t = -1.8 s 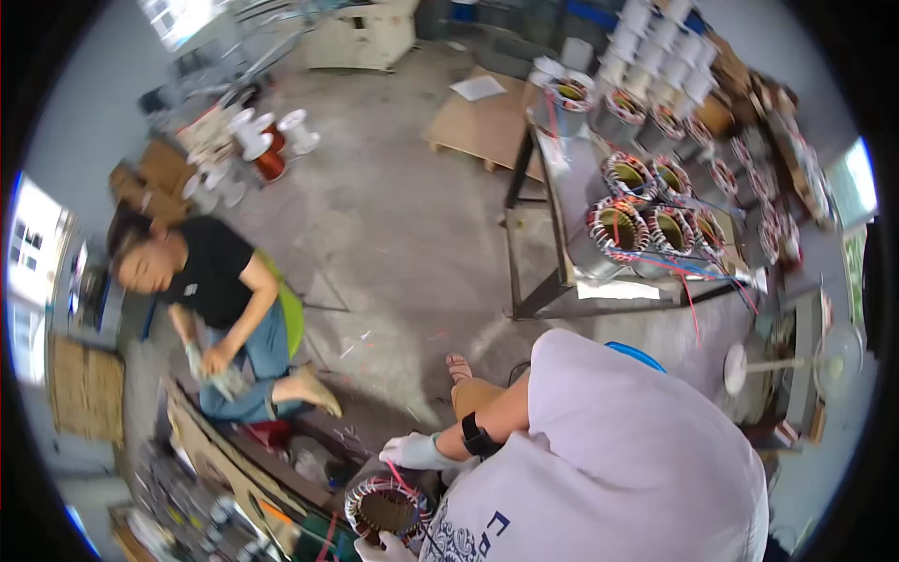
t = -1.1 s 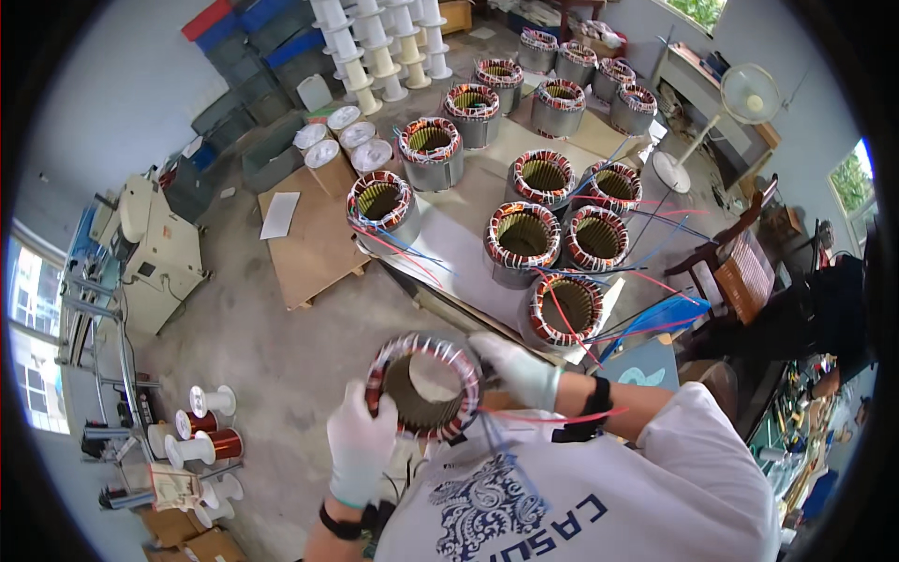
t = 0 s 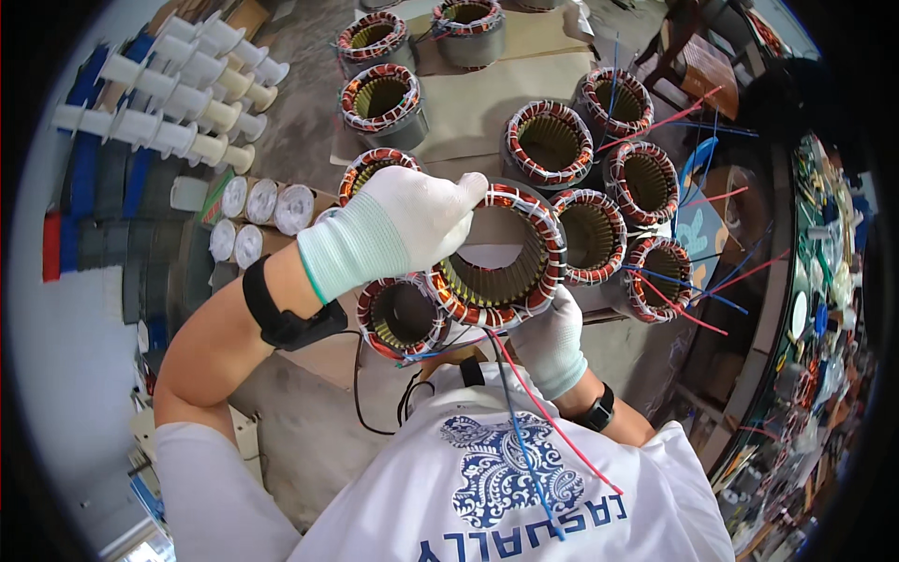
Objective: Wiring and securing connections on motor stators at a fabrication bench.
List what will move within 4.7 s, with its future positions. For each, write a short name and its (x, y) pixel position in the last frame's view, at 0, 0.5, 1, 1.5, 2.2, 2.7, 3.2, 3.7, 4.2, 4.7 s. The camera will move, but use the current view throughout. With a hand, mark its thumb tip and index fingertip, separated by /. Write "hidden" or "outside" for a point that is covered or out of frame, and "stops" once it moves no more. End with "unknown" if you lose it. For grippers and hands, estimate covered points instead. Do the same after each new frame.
copper-wound motor stator with lead wires: (494, 256) (470, 228) (480, 221) (486, 219) (486, 218) (486, 218) (486, 218) (484, 223) (505, 306) (506, 307)
copper-wound motor stator with lead wires: (402, 318) (402, 318) (402, 318) (402, 318) (407, 314) (393, 312) (391, 297) stops
left hand: (462, 217)/(461, 200) (441, 195)/(436, 177) (456, 188)/(454, 171) (465, 186)/(462, 172) (380, 311)/(359, 296) (361, 315)/(350, 312) (358, 297)/(346, 284) (471, 192)/(465, 176) (490, 273)/(482, 261) (480, 275)/(473, 257)
right hand: (547, 276)/(518, 255) (515, 268)/(513, 257) (515, 263)/(506, 253) (513, 264)/(500, 261) (453, 338)/(458, 302) (438, 324)/(441, 292) (453, 336)/(449, 332) (498, 271)/(494, 264) (526, 330)/(511, 316) (536, 343)/(529, 333)

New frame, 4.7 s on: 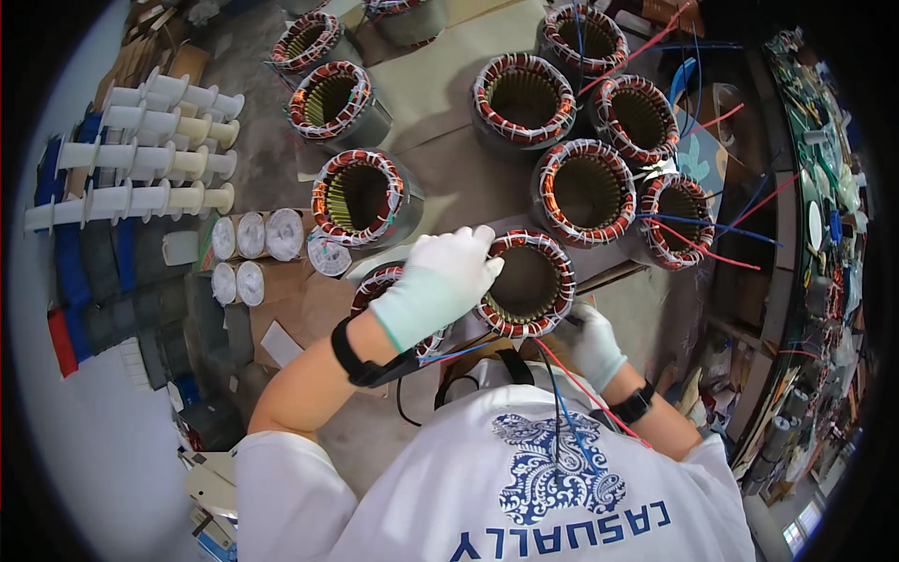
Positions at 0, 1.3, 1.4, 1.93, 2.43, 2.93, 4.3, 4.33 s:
copper-wound motor stator with lead wires: (364, 200) (383, 203) (357, 218) (328, 243) (242, 436) (483, 521) (836, 267) (836, 260)
left hand: (488, 256)/(476, 239) (342, 203)/(331, 196) (327, 217)/(318, 211) (298, 262)/(293, 251) (221, 462)/(195, 440) (414, 506)/(399, 500) (827, 237)/(829, 230) (828, 232)/(829, 226)
right hand: (564, 312)/(555, 302) (430, 171)/(424, 184) (411, 179)/(425, 188) (343, 200)/(372, 201) (245, 450)/(262, 356) (534, 510)/(532, 449) (837, 281)/(820, 274) (836, 274)/(820, 267)

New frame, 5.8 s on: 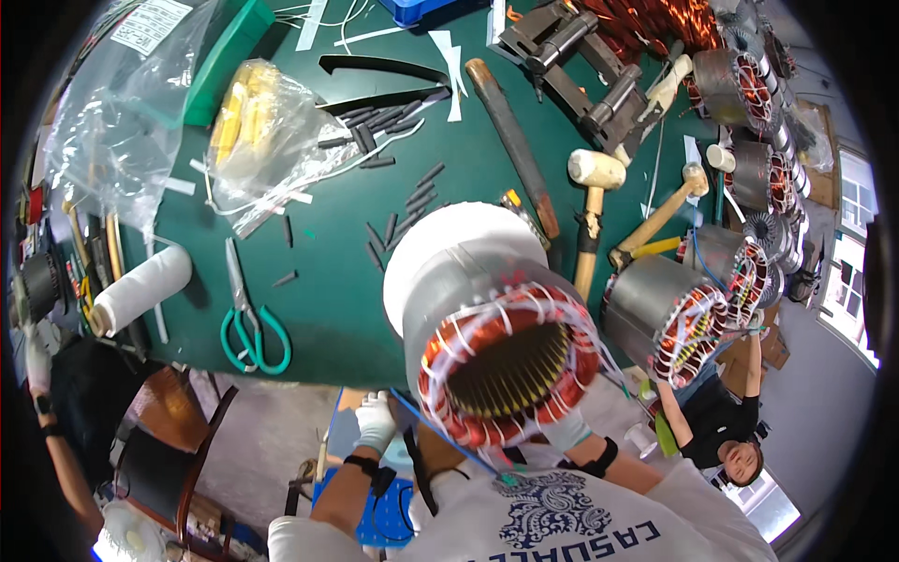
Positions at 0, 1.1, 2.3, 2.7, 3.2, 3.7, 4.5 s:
short white cord scrap: hidden hidden hidden hidden (384, 457) (389, 438) hidden
thin metal lacing needle: hidden hidden (513, 382) (510, 421) hidden hidden hidden
left hand: (389, 409)/(383, 402) (314, 400)/(317, 392) (211, 210)/(202, 192) (185, 322)/(178, 315) (323, 415)/(320, 414) (403, 464)/(401, 448) (233, 444)/(225, 427)
right hand: (554, 361)/(539, 349) (530, 356)/(532, 359) (501, 393)/(487, 395) (496, 427)/(488, 430) (461, 514)/(439, 496) (436, 475)/(430, 470) (550, 444)/(541, 439)

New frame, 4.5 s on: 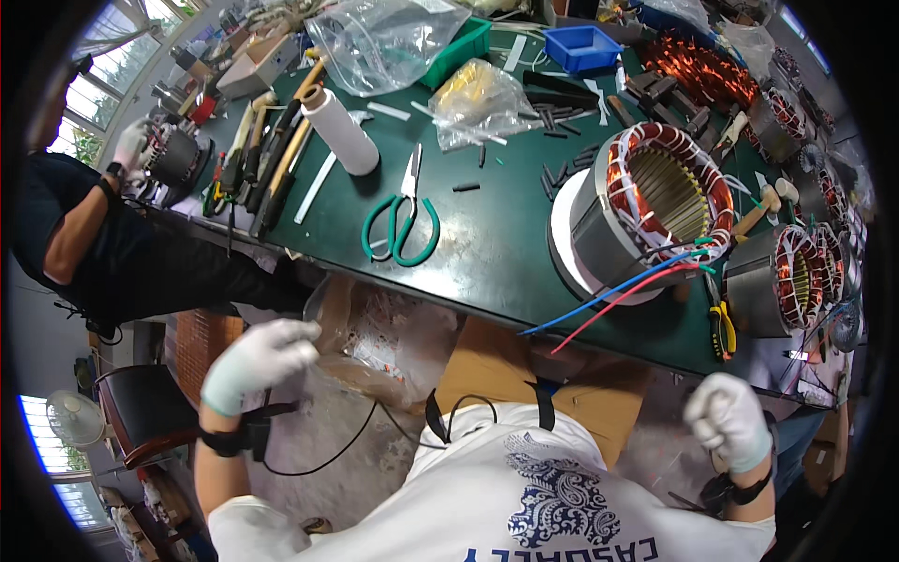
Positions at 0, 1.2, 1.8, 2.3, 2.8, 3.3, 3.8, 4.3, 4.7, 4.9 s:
spool of white binding cord: (340, 131) (403, 330) (306, 156) (338, 145) (346, 145) stops
long white binding cord: hidden (406, 234) (576, 300) (500, 368) (426, 296) (428, 301) (612, 371) (435, 283) (452, 289) (457, 288)
thin metal lacing needle: hidden hidden hidden hidden hidden hidden hidden (616, 331) (615, 361) (617, 364)
left hand: (297, 346)/(301, 328) (388, 369)/(363, 231) (268, 138)/(264, 133) (338, 131)/(314, 112) (556, 396)/(595, 375) (611, 430)/(626, 426) (542, 409)/(550, 400) (611, 358)/(610, 343) (601, 387)/(614, 353) (602, 386)/(620, 354)
right hand: (698, 403)/(684, 412) (524, 287)/(520, 279) (822, 449)/(835, 425) (713, 457)/(699, 457) (576, 388)/(572, 385) (684, 374)/(671, 351) (708, 359)/(710, 302) (615, 380)/(614, 326) (636, 364)/(632, 346) (636, 364)/(632, 348)

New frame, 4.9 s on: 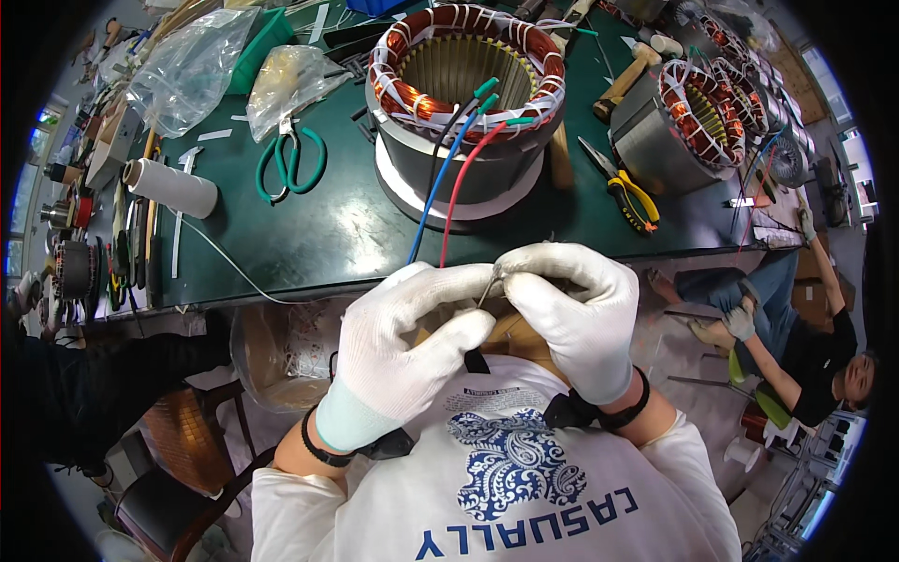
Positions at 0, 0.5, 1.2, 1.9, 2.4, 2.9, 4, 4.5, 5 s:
green-handled scissors: (288, 153) (288, 153) (288, 153) (288, 153) (288, 153) (288, 153) (283, 166) (253, 381) (193, 379)
long white binding cord: (256, 285) (256, 289) (245, 318) (318, 344) (259, 119) (393, 365) (295, 411) (242, 441) (240, 411)
thin metal lacing needle: (486, 291) (490, 295) (424, 318) (316, 355) hidden hidden hidden hidden hidden
left hand: (479, 323)/(487, 277) (476, 321)/(483, 279) (458, 317)/(473, 300) (322, 372)/(327, 353) unknown
right hand: (509, 282)/(497, 264) (506, 288)/(496, 267) (484, 311)/(483, 294) (400, 337)/(353, 357) (784, 339)/(787, 314) (732, 382)/(733, 376) (291, 160)/(306, 159) (297, 411)/(283, 361) (226, 349)/(227, 371)

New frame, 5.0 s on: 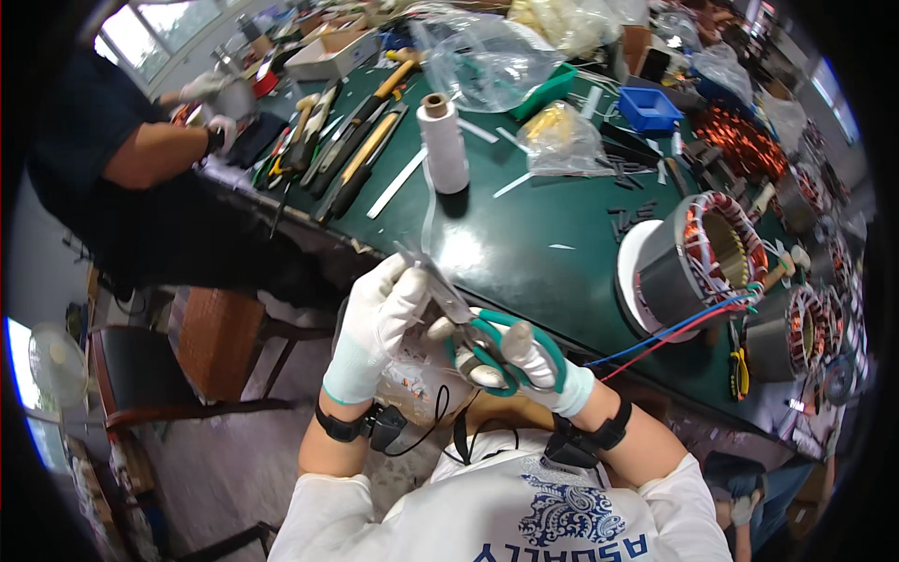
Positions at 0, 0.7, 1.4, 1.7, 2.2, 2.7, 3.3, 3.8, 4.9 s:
green-handled scissors: (480, 330) (759, 350) (750, 303) stops
long white binding cord: (438, 377) (596, 393) (667, 435) (695, 419) (722, 363) (714, 383) (707, 387) (724, 388) hidden
left hand: (422, 266)/(438, 268) (463, 235)/(494, 210) (646, 288)/(704, 258) (616, 199)/(626, 143) (610, 215)/(613, 200) (744, 179)/(740, 167) (767, 200)/(764, 191) (762, 224)/(769, 195) (751, 209)/(753, 199)
right hand: (523, 326)/(433, 335) (741, 341)/(746, 335) (690, 452)/(682, 436) (737, 391)/(730, 377) (763, 248)/(753, 235) (746, 221)/(742, 217) (740, 216)/(735, 206) (767, 289)/(758, 269) (703, 342)/(717, 313)

